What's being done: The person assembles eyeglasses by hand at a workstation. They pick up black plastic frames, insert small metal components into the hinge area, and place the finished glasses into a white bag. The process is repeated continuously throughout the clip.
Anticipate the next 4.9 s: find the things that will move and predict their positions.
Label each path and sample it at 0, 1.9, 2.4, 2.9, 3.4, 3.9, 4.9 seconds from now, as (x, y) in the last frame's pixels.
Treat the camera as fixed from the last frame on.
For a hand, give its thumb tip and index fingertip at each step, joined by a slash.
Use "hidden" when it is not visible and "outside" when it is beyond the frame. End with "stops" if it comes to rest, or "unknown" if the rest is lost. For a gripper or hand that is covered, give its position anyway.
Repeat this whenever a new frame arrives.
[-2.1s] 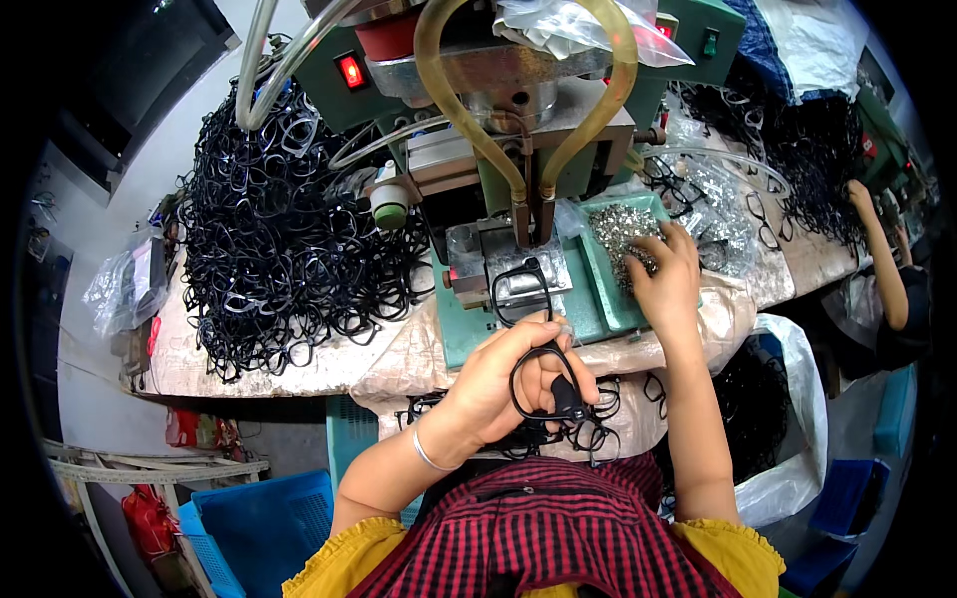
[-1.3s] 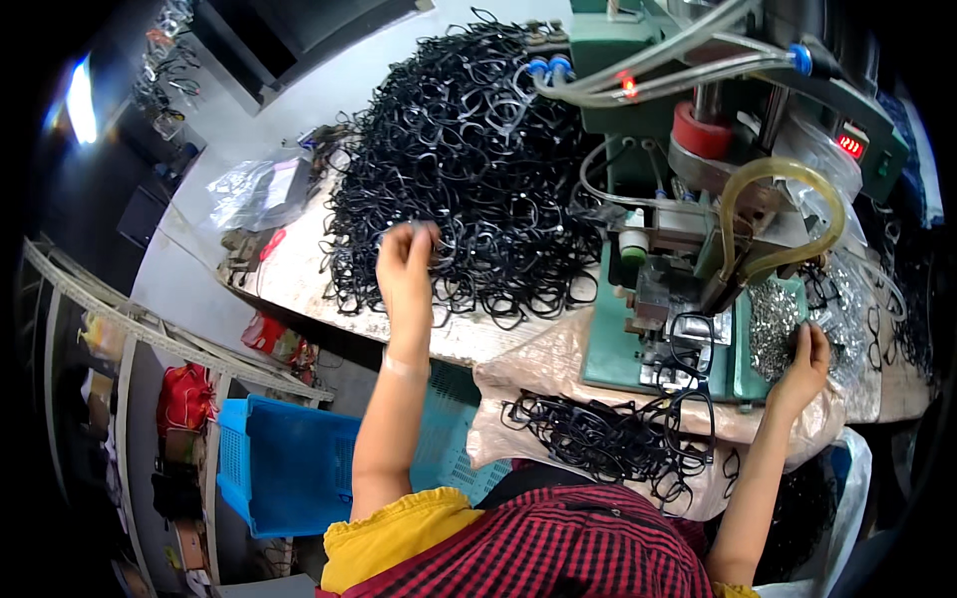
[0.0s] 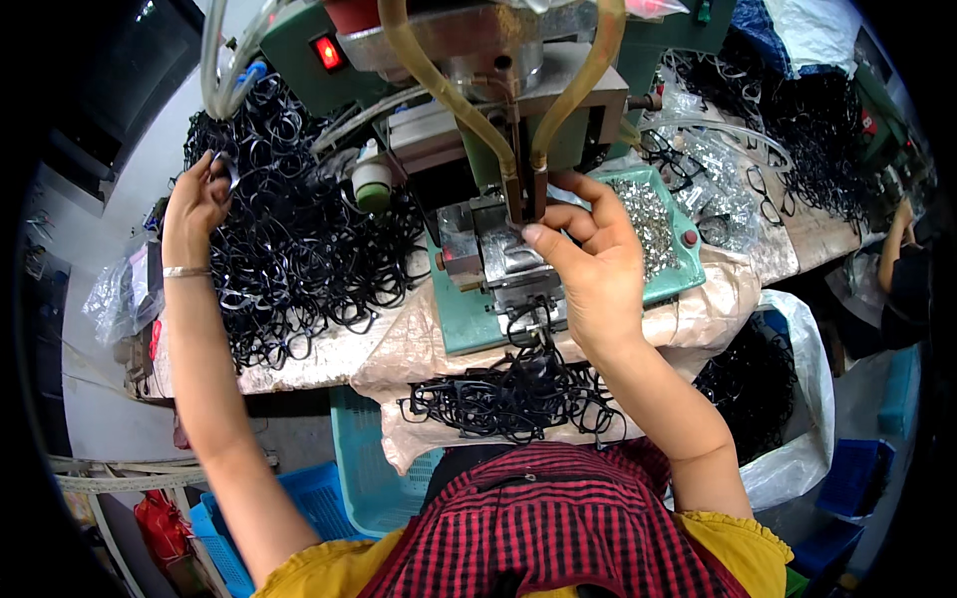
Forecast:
black eyeglass frame: (224, 170) (532, 324) (532, 324) hidden hidden hidden hidden
black eyeglass frame: hidden (408, 270) (425, 269) (492, 388) (513, 333) (522, 338) (522, 338)
translucent grey eyeglass frame: (275, 121) (275, 121) (275, 121) (275, 121) (275, 121) (275, 121) (311, 279)
left hand: (207, 152)/(216, 159) (411, 277)/(406, 247) (426, 276)/(427, 262) (475, 311)/(512, 339) (549, 288)/(580, 322) (274, 244)/(271, 234) (292, 244)/(285, 242)
right hand: (529, 232)/(551, 182) (645, 227)/(644, 214) (549, 229)/(564, 197) (564, 234)/(570, 198) (618, 231)/(621, 215) (658, 206)/(659, 199) (567, 221)/(565, 210)

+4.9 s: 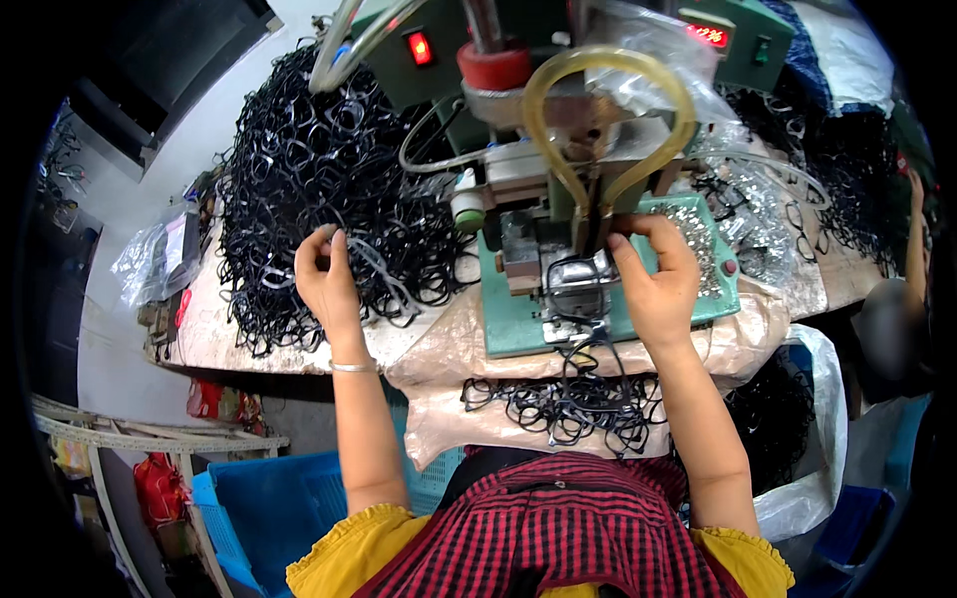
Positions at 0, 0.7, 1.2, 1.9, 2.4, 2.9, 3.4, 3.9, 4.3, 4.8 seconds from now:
translucent grey eyeglass frame: (363, 269) (394, 288) (465, 214) (593, 344) (580, 342) (580, 342) (580, 342) (580, 342) hidden hidden
black eyeglass frame: hidden hidden hidden hidden hidden (297, 145) (336, 192) (400, 213) (581, 324) (573, 330)
left hand: (345, 233)/(337, 230) (392, 304)/(384, 302) (450, 261)/(442, 238) (561, 366)/(577, 353) (294, 268)/(289, 259) (291, 147)/(288, 151) (315, 172)/(329, 171) (409, 232)/(427, 226) (582, 363)/(603, 348) (567, 366)/(577, 344)
right hand: (624, 240)/(623, 229) (587, 252)/(607, 207) (598, 261)/(613, 208) (664, 256)/(669, 249) (710, 237)/(703, 224) (709, 260)/(708, 248) (622, 241)/(640, 201) (597, 266)/(618, 198) (686, 261)/(693, 253) (648, 221)/(652, 221)

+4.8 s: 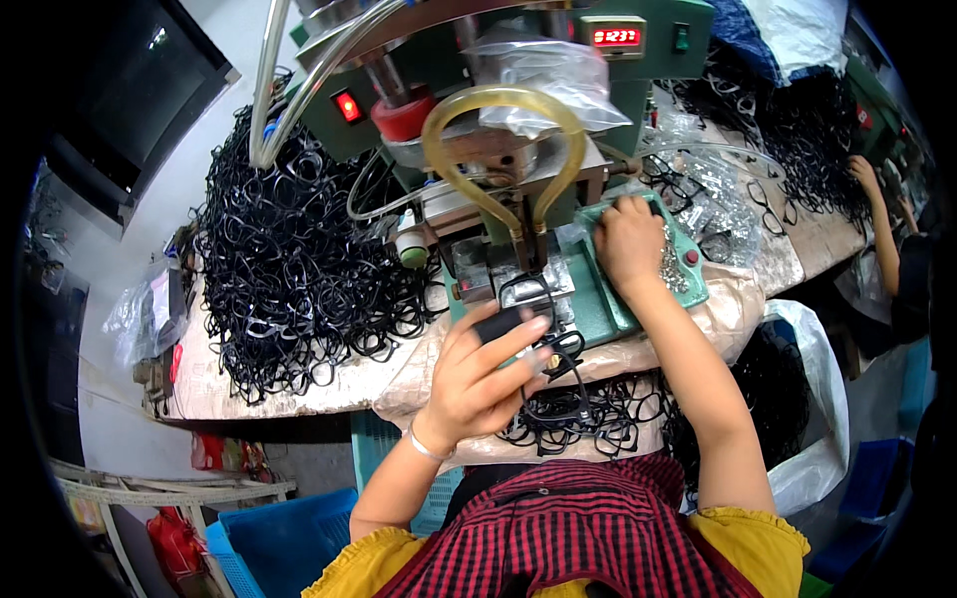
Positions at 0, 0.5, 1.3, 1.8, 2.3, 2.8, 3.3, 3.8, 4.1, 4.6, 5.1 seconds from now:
black eyeglass frame: hidden (520, 394) (393, 367) (494, 341) (570, 335) (547, 347) (547, 347) (547, 347) (547, 347) hidden hidden
black eyeglass frame: hidden hidden hidden hidden hidden hidden (322, 213) (406, 318) (357, 347) (552, 342) (544, 346)
left hand: (535, 376)/(538, 354) (539, 395)/(525, 389) (319, 328)/(353, 359) (553, 454)/(491, 416) (604, 395)/(563, 377) (243, 231)/(233, 228) (335, 227)/(320, 219) (385, 301)/(393, 296) (345, 367)/(347, 336) (542, 364)/(554, 346) (271, 246)/(247, 258)
right hand: (607, 225)/(610, 224) (642, 233)/(641, 223) (563, 254)/(570, 222) (551, 278)/(563, 216) (629, 257)/(628, 243) (648, 227)/(651, 222) (687, 282)/(690, 273) (558, 255)/(573, 218) (543, 264)/(560, 210) (648, 259)/(651, 252) (652, 245)/(657, 240)

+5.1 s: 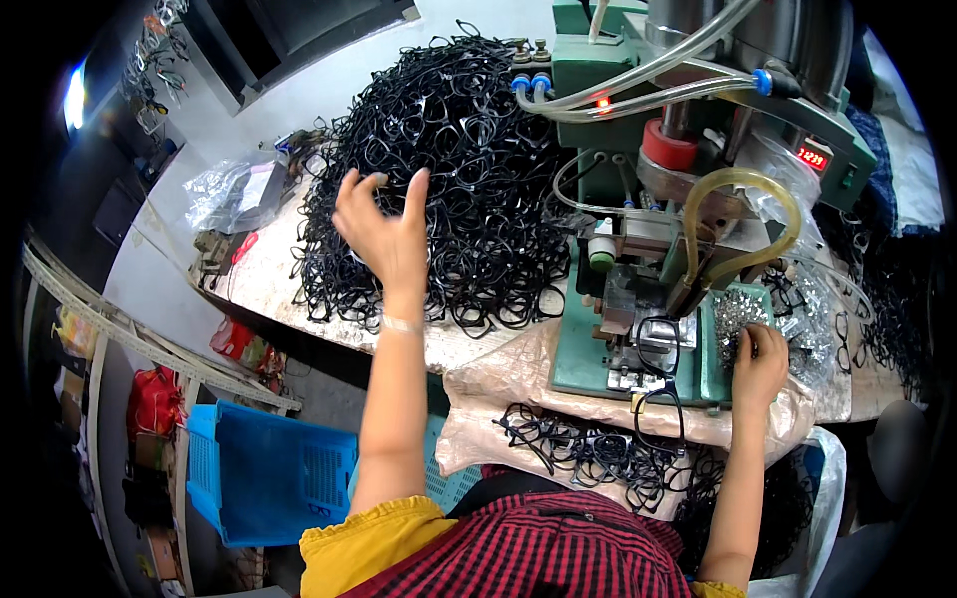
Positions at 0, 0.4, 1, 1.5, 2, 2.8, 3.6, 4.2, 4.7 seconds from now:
black eyeglass frame: hidden (446, 180) (535, 305) (651, 360) (654, 370) (659, 385) (659, 385) hidden hidden
black eyeglass frame: hidden hidden hidden hidden hidden (432, 173) (533, 287) (664, 370) (652, 385)
left hand: (427, 188)/(394, 188) (429, 183)/(438, 180) (536, 296)/(538, 304) (666, 442)/(644, 425) (682, 442)/(664, 425) (420, 185)/(414, 184) (525, 272)/(527, 263) (650, 398)/(674, 386) (500, 182)/(476, 176)
right hand: (748, 335)/(752, 333) (757, 345)/(761, 337) (690, 314)/(704, 295) (688, 327)/(705, 292) (743, 343)/(748, 335) (747, 331)/(749, 322) (686, 317)/(713, 282) (739, 349)/(747, 338) (750, 336)/(752, 330)

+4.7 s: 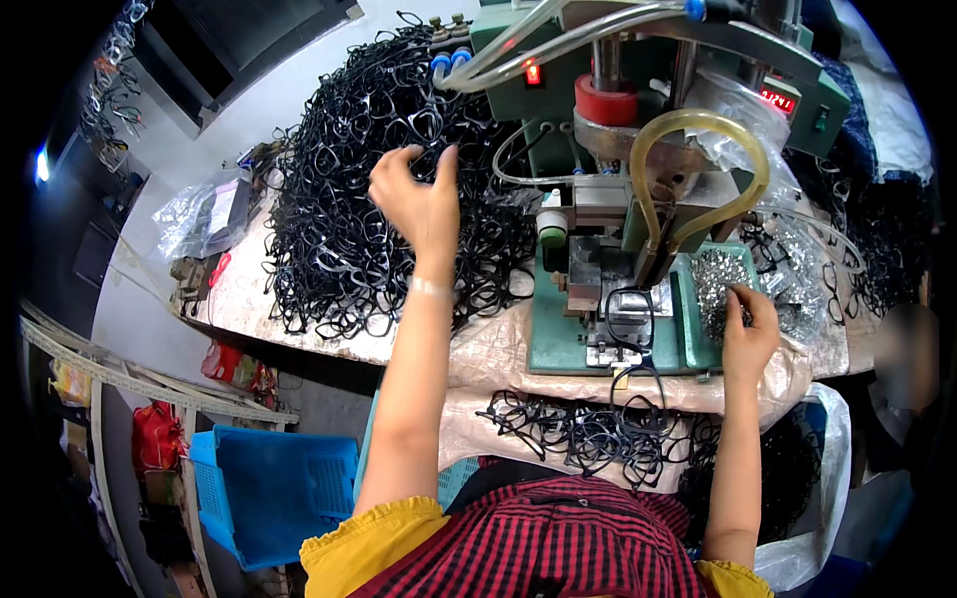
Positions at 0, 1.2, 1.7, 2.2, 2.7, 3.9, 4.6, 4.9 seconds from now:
black eyeglass frame: hidden (506, 289) (626, 368) (639, 359) (638, 356) (638, 356) hidden hidden
black eyeglass frame: hidden hidden hidden hidden (367, 208) (469, 277) (638, 358) (638, 361)
left hand: (454, 166)/(430, 163) (473, 251)/(505, 256) (647, 347)/(658, 371) (628, 373)/(643, 401) (390, 219)/(383, 220) (453, 243)/(469, 245) (653, 340)/(667, 377) (365, 304)/(363, 302)
right hand: (735, 298)/(737, 291) (662, 282)/(689, 244) (690, 294)/(698, 263) (745, 309)/(747, 299) (727, 279)/(729, 267) (654, 281)/(679, 237) (737, 299)/(738, 292) (746, 310)/(747, 300)

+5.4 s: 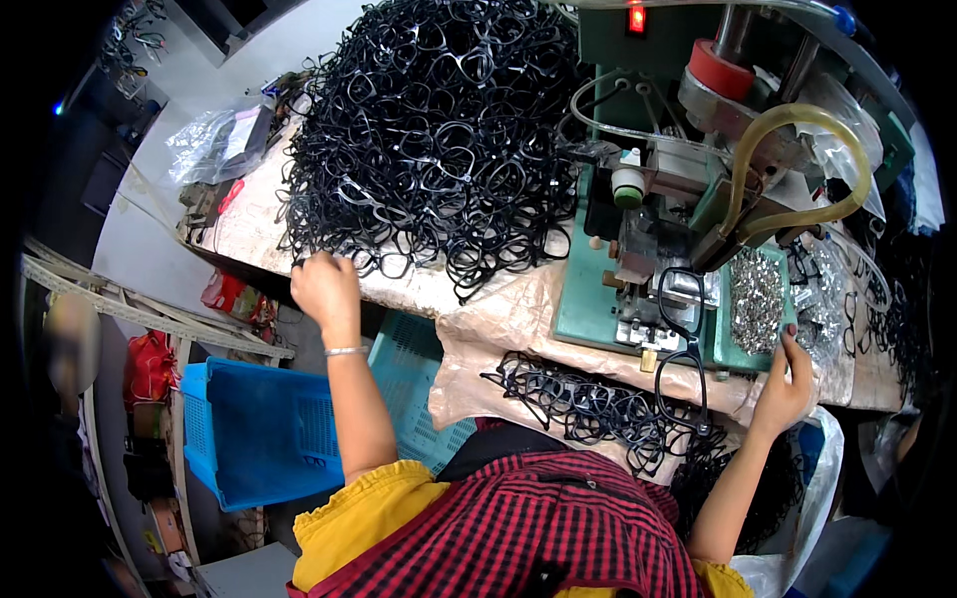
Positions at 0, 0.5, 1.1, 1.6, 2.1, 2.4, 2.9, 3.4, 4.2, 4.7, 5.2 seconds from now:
black eyeglass frame: (326, 257) (485, 243) (604, 311) (689, 351) (679, 343) (679, 343) (679, 343) hidden hidden hidden hidden
black eyeglass frame: hidden hidden hidden hidden (343, 241) (361, 267) (483, 240) (525, 288) (685, 347) stops
black eyeglass frame: hidden hidden hidden hidden hidden hidden hidden hidden hidden (394, 128) (425, 127)
left hand: (339, 258)/(332, 264) (473, 220)/(482, 217) (623, 350)/(632, 332) (661, 360)/(695, 354) (347, 251)/(345, 245) (342, 266)/(349, 256) (485, 227)/(488, 221) (522, 307)/(540, 271) (617, 353)/(644, 333) (403, 132)/(388, 135) (440, 125)/(425, 139)
right hand: (780, 350)/(785, 337) (711, 259)/(734, 226) (714, 289)/(739, 242) (768, 309)/(772, 302) (772, 275)/(776, 263) (779, 324)/(783, 312) (719, 271)/(743, 241) (707, 278)/(734, 237) (768, 293)/(772, 287) (763, 281)/(767, 270) (756, 330)/(761, 318)

